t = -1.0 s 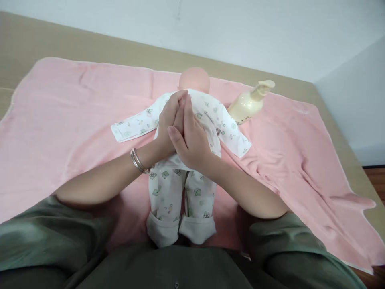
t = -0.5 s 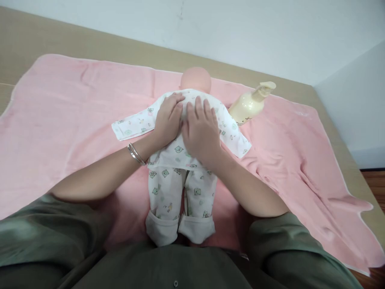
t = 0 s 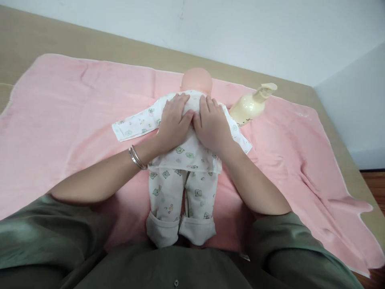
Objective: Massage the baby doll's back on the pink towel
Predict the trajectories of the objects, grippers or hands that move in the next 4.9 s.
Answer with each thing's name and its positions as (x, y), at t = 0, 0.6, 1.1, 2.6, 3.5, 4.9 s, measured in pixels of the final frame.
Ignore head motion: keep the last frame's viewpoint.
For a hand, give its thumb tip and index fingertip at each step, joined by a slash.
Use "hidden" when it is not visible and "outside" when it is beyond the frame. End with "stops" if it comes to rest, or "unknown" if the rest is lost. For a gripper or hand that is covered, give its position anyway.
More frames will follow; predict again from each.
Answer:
left hand: (190, 108)/(190, 97) (181, 107)/(188, 99) (179, 107)/(187, 99) (190, 111)/(190, 97) (189, 109)/(189, 97) (189, 111)/(192, 105)
right hand: (193, 113)/(199, 96) (194, 113)/(199, 95) (191, 111)/(195, 93) (195, 112)/(201, 101) (196, 109)/(195, 106) (195, 107)/(199, 99)

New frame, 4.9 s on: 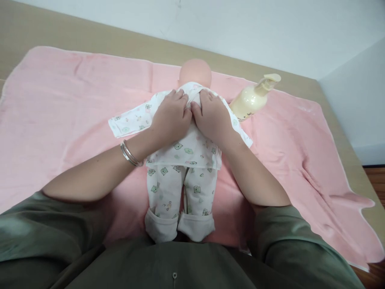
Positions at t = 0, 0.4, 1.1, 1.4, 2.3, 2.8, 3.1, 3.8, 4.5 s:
left hand: (188, 106)/(191, 100) (187, 100)/(190, 101) (186, 102)/(188, 91) (187, 102)/(188, 90) (183, 101)/(183, 92) (187, 103)/(188, 92) (187, 106)/(184, 92) (189, 99)/(186, 90) (188, 108)/(184, 112)
right hand: (194, 102)/(198, 93) (197, 103)/(195, 103) (194, 107)/(193, 106) (194, 105)/(196, 89) (193, 112)/(193, 96) (193, 113)/(198, 97) (196, 106)/(198, 89) (196, 111)/(195, 107) (197, 102)/(196, 94)

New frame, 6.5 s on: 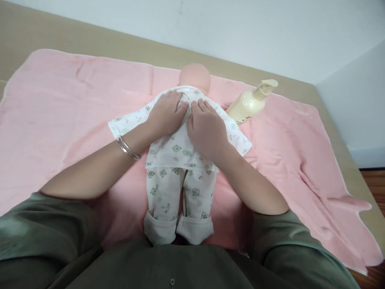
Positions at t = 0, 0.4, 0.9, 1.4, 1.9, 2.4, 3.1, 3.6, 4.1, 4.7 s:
left hand: (184, 99)/(187, 104) (188, 116)/(189, 102) (183, 103)/(185, 94) (180, 101)/(186, 93) (180, 101)/(186, 94) (180, 101)/(186, 94) (178, 99)/(185, 95) (222, 77)/(232, 71) (247, 30)/(271, 49) (214, 57)/(227, 73)
right hand: (193, 114)/(192, 102) (194, 107)/(194, 94) (191, 111)/(194, 96) (192, 110)/(187, 92) (193, 107)/(192, 86) (201, 101)/(197, 73) (262, 62)/(259, 17) (290, 42)/(266, 39) (260, 45)/(247, 60) (257, 65)/(245, 74)

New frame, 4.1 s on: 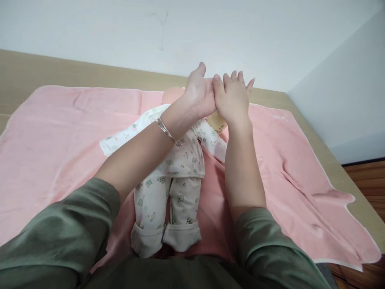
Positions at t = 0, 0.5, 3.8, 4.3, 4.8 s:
left hand: (204, 62)/(227, 73) (182, 83)/(197, 93) unknown
right hand: (215, 72)/(213, 82) (220, 85)/(214, 91) (187, 87)/(142, 48) unknown

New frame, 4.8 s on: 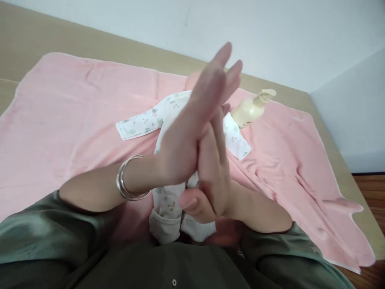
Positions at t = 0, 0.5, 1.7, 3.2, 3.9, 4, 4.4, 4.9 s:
left hand: (187, 71)/(255, 53) (186, 97)/(194, 93) (181, 108)/(191, 101) (184, 103)/(188, 97) (188, 107)/(189, 98) (193, 114)/(190, 100) (188, 109)/(191, 97) (189, 109)/(191, 99)
right hand: (185, 190)/(171, 93) (187, 124)/(179, 110) (184, 133)/(183, 112) (193, 122)/(201, 103) (196, 119)/(197, 103) (199, 113)/(202, 97) (193, 120)/(196, 105) (194, 113)/(200, 96)

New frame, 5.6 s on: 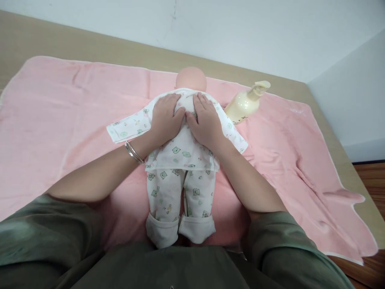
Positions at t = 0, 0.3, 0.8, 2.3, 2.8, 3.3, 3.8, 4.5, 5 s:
right hand: (188, 111)/(193, 94) (187, 111)/(192, 94) (187, 113)/(192, 95) (188, 120)/(191, 102) (187, 120)/(191, 102) (189, 113)/(193, 94) stops

